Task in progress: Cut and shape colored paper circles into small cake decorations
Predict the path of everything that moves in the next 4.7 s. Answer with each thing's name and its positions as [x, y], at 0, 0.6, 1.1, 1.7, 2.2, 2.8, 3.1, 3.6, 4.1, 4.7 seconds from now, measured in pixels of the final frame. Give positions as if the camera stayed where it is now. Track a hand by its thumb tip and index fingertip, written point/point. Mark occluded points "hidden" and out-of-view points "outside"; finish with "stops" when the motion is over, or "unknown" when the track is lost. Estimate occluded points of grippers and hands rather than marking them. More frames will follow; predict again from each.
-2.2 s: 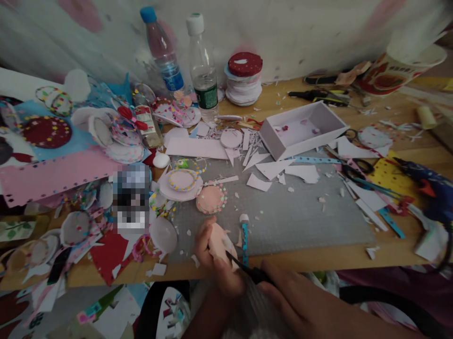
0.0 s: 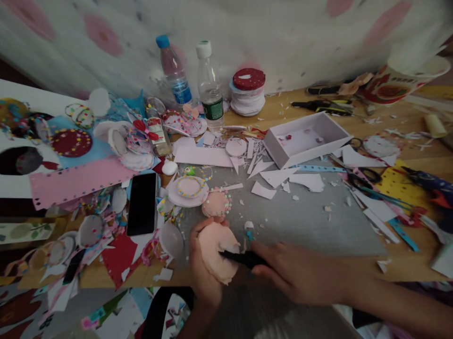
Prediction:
large peach paper circle: [217, 251] [212, 252] [252, 258] [249, 272] [244, 275] [182, 281] [221, 321] [244, 335] [266, 326] hidden
black craft knife: [242, 258] [278, 235] [300, 215] stops
peach paper scrap: hidden hidden hidden hidden hidden [288, 231] [261, 254] [259, 254] [270, 259] [265, 255]
left hand: [198, 236]/[207, 226] [195, 223]/[214, 220] [243, 218]/[251, 219] [254, 238]/[261, 226] [250, 240]/[261, 232] [198, 255]/[203, 262] [264, 266]/[257, 284] [259, 263]/[252, 284] [275, 269]/[272, 296] [263, 275]/[272, 285]
right hand: [254, 268]/[254, 267] [282, 240]/[280, 237] [261, 259]/[262, 252] [256, 261]/[252, 262] [254, 268]/[254, 269] [298, 236]/[304, 247] [273, 262]/[267, 261] [270, 260]/[275, 267] [278, 267]/[277, 276] [279, 249]/[268, 267]

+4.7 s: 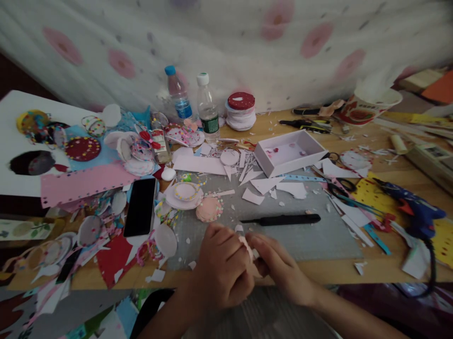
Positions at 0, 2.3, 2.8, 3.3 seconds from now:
white rectangular box: [290, 153] [307, 140] [305, 124] [296, 117]
right hand: [257, 241]/[251, 260] [303, 168]/[295, 172] [311, 143]/[307, 151] [293, 139]/[289, 132]

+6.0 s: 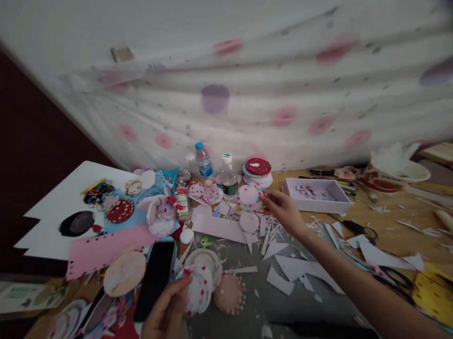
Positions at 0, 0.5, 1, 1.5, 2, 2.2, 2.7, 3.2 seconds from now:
small beaded peach circle: [229, 294] [229, 294] [229, 294] [226, 295] [243, 296] stops
red circle with yellow dots: [120, 211] [120, 211] [120, 211] [120, 211] [120, 211] [120, 211] [122, 211] [137, 239]
layered white circle with red dots: hidden [134, 241] [109, 191] hidden hidden hidden hidden hidden
right hand: [256, 200]/[253, 204] [247, 255]/[240, 255] [290, 300]/[278, 294] [242, 312]/[229, 299] [275, 291]/[267, 276] [277, 294]/[275, 283] [322, 315]/[318, 298] [292, 317]/[278, 302]

